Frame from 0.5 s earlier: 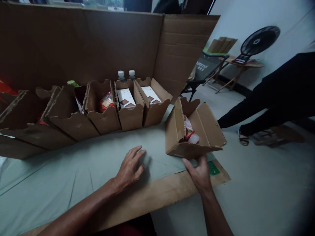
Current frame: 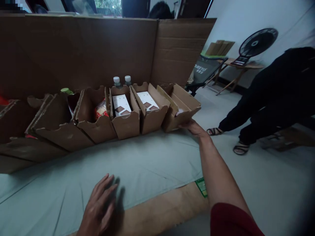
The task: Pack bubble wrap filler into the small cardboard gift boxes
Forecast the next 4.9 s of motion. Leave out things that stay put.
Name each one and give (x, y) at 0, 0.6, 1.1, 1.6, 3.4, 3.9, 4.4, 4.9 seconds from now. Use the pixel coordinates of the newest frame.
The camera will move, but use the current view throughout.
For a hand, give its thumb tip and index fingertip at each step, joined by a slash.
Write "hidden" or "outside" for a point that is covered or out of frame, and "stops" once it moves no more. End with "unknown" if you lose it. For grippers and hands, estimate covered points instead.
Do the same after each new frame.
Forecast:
cardboard box with red snack packets: (178, 107) (165, 102) stops
cardboard box with white chocolate carton: (150, 108) (150, 108) (152, 116) hidden (125, 131) (122, 133) stops
long bubble wrap strip: hidden hidden hidden hidden hidden outside outside (28, 201)
left hand: (110, 196)/(118, 186) (107, 203)/(114, 192) (105, 203)/(111, 192) (139, 174)/(136, 148) (97, 174)/(82, 151) outside outside (34, 222)/(44, 200)
right hand: (178, 125)/(178, 117) (187, 119)/(188, 114) (158, 130)/(154, 129) unknown

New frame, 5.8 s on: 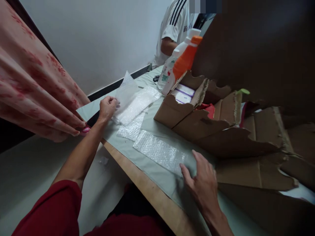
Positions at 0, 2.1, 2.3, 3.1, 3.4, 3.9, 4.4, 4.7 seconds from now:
long bubble wrap strip: (162, 152) hidden (225, 223) (216, 211) (210, 215) (198, 213) (208, 210) (205, 196)
wide bubble wrap sheet: (124, 94) (139, 116) (133, 107) stops
left hand: (116, 100)/(118, 101) (133, 106)/(134, 99) (142, 102)/(140, 87) (180, 172)/(177, 160) (177, 160)/(182, 149) (200, 164)/(209, 156) (177, 232)/(195, 222) (179, 196)/(186, 180)

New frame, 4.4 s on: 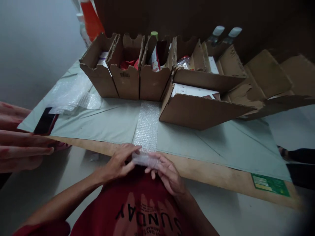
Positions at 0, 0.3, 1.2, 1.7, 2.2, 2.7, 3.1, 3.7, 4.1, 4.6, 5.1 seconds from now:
cardboard box with white chocolate carton: (204, 102) (204, 102) (204, 102) (204, 102) (204, 102) (204, 102) (204, 102) (204, 102) (204, 102) (203, 103) (173, 103)
long bubble wrap strip: (147, 134) (148, 128) (147, 128) (146, 133) (146, 136) (141, 145) (160, 150) (236, 99) (230, 100) outside outside
left hand: (132, 158)/(141, 146) (136, 140)/(137, 127) (138, 142)/(141, 133) (137, 143)/(141, 134) (138, 140)/(139, 130) (139, 147)/(137, 140) (154, 150)/(148, 139) (156, 144)/(154, 139) (156, 143)/(155, 140) (180, 116)/(167, 95) (153, 131)/(142, 110)
right hand: (157, 163)/(150, 154) (160, 157)/(158, 145) (155, 147)/(151, 141) (154, 149)/(151, 142) (153, 146)/(151, 138) (151, 147)/(147, 140) (173, 152)/(169, 144) (237, 96)/(235, 97) (231, 96)/(225, 96) (234, 117)/(230, 106) (205, 126)/(201, 115)

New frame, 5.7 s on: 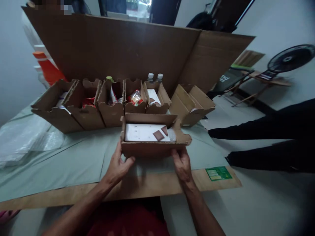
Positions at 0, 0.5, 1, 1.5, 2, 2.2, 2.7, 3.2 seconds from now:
cardboard box with white chocolate carton: (152, 136) (195, 137) (194, 130) (181, 111) (179, 105) (177, 101) stops
cardboard box with white chocolate carton: (156, 98) (156, 98) (156, 98) (156, 98) (156, 98) (156, 98) (175, 131) (178, 142)
left hand: (134, 155)/(128, 137) (170, 144)/(164, 128) (186, 146)/(175, 131) (168, 141)/(163, 130) (153, 168)/(155, 161) (148, 170)/(151, 164) (134, 167)/(136, 161) (148, 155)/(146, 140)
right hand: (173, 148)/(172, 141) (201, 163)/(209, 156) (195, 154)/(203, 147) (184, 131)/(189, 128) (174, 128)/(175, 122) (171, 119)/(171, 110) (196, 156)/(190, 151) (189, 163)/(192, 157)

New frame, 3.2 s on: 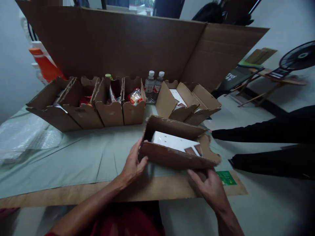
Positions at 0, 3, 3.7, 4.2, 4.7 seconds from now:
cardboard box with white chocolate carton: (177, 144) (143, 119) stops
wide bubble wrap sheet: (24, 136) (24, 136) (24, 136) (25, 128) (5, 126)
short bubble wrap strip: (51, 138) (46, 136) (114, 159) (111, 159) (108, 158)
left hand: (146, 157)/(143, 141) (54, 143)/(58, 140) (123, 170)/(127, 166) (25, 141)/(23, 136) outside
right hand: (188, 167)/(192, 160) (132, 155)/(125, 151) (132, 154)/(131, 148) unknown

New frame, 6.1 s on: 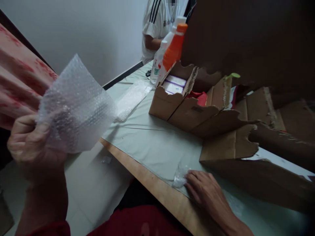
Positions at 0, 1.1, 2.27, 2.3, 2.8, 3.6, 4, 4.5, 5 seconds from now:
wide bubble wrap sheet: (76, 108) (223, 221) (224, 223) (224, 224) outside (219, 213) (202, 208) (189, 174) (191, 173)
short bubble wrap strip: (190, 178) (144, 120) stops
left hand: (49, 124)/(53, 118) outside outside/(212, 222) outside/(211, 226) (198, 222)/(199, 223) (191, 188)/(186, 181) (185, 170)/(187, 154) (170, 176)/(187, 173) (173, 187)/(180, 186)
right hand: (189, 180)/(186, 180) (240, 213)/(229, 201) outside outside outside (252, 231)/(249, 221) outside/(232, 217) (194, 202)/(186, 188) (203, 210)/(195, 190)

